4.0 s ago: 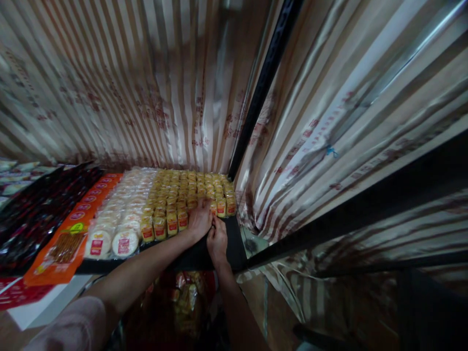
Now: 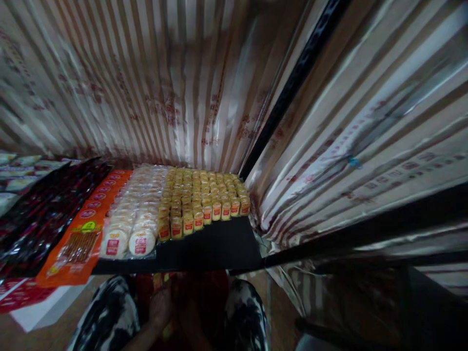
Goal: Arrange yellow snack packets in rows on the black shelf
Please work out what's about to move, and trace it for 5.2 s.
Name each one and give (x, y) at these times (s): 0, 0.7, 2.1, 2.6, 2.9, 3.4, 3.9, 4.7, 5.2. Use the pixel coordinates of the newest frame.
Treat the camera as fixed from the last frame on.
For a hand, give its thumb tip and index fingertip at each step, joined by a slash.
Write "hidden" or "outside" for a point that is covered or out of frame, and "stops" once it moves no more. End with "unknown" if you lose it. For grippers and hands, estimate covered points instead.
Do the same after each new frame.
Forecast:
yellow snack packet with red label: hidden (181, 302) (235, 246) (234, 240) (237, 239) (239, 247) (238, 233) (250, 213) (248, 211)
left hand: (169, 293)/(174, 284) (183, 301)/(184, 294) (232, 239)/(227, 230) (231, 240)/(229, 224) (231, 240)/(230, 228) (230, 249)/(228, 243) (234, 231)/(236, 220) (247, 215)/(247, 206) (247, 223)/(250, 215)
right hand: (176, 288)/(178, 279) (184, 307)/(184, 303) (236, 252)/(236, 246) (235, 256)/(234, 246) (242, 257)/(242, 246) (248, 243)/(246, 234) (247, 247)/(247, 232) (247, 233)/(247, 218) (241, 232)/(242, 217)

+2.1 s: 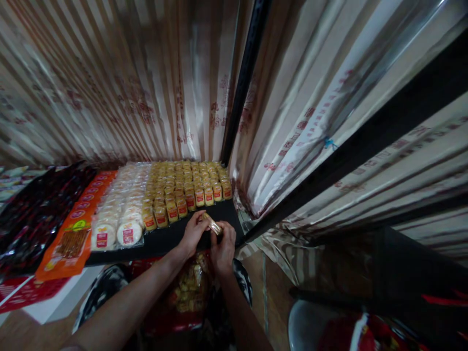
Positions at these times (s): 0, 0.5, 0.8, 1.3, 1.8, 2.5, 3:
yellow snack packet with red label: (213, 224) (214, 220) (216, 219) (218, 224) (217, 213) (230, 194) (228, 193)
left hand: (211, 219)/(208, 212) (212, 221)/(211, 207) (212, 220)/(211, 210) (210, 227)/(209, 223) (215, 212)/(217, 202) (229, 197)/(229, 188) (228, 204)/(232, 197)
right hand: (215, 230)/(217, 224) (217, 234)/(216, 225) (223, 234)/(224, 224) (226, 220)/(226, 213) (226, 223)/(226, 211) (230, 214)/(229, 200) (225, 213)/(225, 199)

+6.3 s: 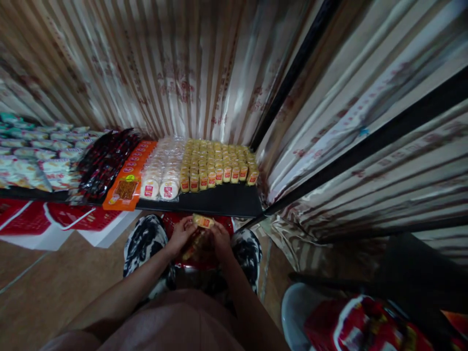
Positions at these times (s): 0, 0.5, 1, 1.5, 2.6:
yellow snack packet with red label: (203, 222) (216, 214) (236, 189) (245, 178) (246, 176)
left hand: (198, 225)/(195, 219) (212, 213)/(210, 208) (232, 190)/(233, 181) (243, 180)/(245, 174) (242, 187)/(246, 182)

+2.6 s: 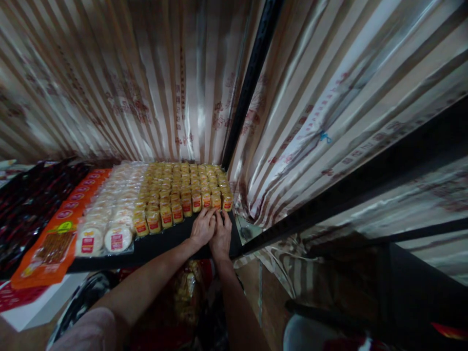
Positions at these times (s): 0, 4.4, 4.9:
right hand: (216, 223)/(216, 210) (176, 287)/(170, 282) (172, 293)/(168, 286)

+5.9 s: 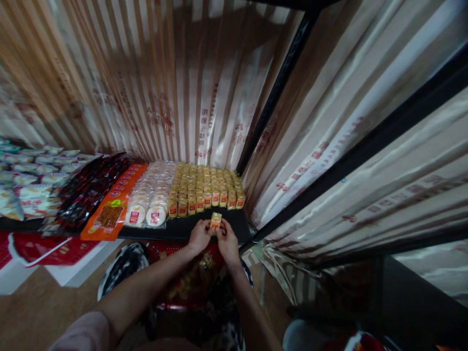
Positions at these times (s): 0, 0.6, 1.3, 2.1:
yellow snack packet with red label: (215, 223) (220, 206) (223, 205) (223, 203)
left hand: (212, 229)/(214, 224) (219, 209)/(218, 206) (220, 210)/(220, 205) (222, 208)/(226, 208)
right hand: (218, 228)/(219, 219) (226, 218)/(224, 209) (228, 218)/(226, 208) (227, 216)/(231, 204)

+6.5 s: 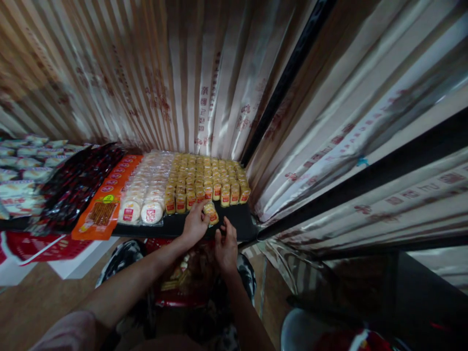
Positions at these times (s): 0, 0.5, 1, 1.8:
yellow snack packet with red label: (211, 213) (217, 197) stops
left hand: (207, 215)/(209, 201) (216, 202)/(216, 193) (215, 209)/(220, 197) (213, 214)/(220, 204)
right hand: (220, 229)/(224, 217) (222, 213)/(220, 202) stops

